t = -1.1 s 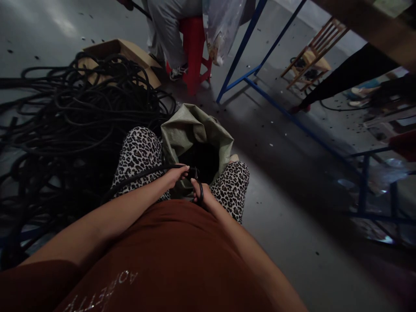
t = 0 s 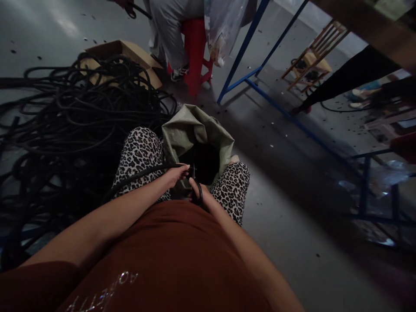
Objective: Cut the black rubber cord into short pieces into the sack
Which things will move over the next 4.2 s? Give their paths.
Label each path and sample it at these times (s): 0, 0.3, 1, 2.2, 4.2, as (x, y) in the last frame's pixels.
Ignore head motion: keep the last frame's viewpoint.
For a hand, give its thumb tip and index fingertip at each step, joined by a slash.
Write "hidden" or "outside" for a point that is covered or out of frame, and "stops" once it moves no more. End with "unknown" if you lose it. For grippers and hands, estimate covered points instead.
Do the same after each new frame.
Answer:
black rubber cord: (144, 172) (145, 172) (145, 173) (146, 178) (150, 112)
black-handled scissors: (196, 182) (197, 181) (198, 182) (207, 177) (256, 167)
left hand: (191, 166)/(188, 167) (192, 167)/(189, 167) (192, 168)/(190, 168) (197, 178)/(194, 177) outside
right hand: (190, 178)/(188, 189) (190, 178)/(189, 189) (191, 177)/(190, 189) (199, 174)/(196, 181) (262, 158)/(266, 159)

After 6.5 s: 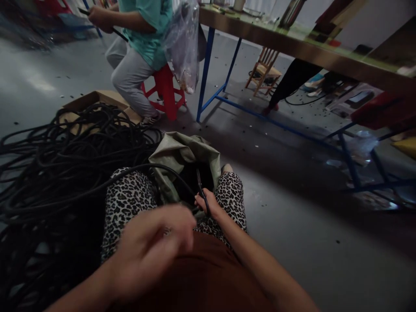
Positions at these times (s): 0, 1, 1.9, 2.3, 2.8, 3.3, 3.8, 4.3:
black rubber cord: (140, 167) (139, 181) (138, 184) (135, 186) stops
black-handled scissors: (201, 189) (207, 187) (205, 194) (199, 204) (196, 202) stops
left hand: (180, 200)/(184, 193) (181, 186)/(178, 184) (183, 189)/(181, 187) (177, 186)/(174, 187) (177, 187)/(174, 189) (179, 188)/(177, 189) stops
right hand: (195, 196)/(197, 197) (198, 190)/(200, 195) (196, 197)/(197, 202) (191, 206)/(193, 214) (189, 206)/(190, 214) unknown

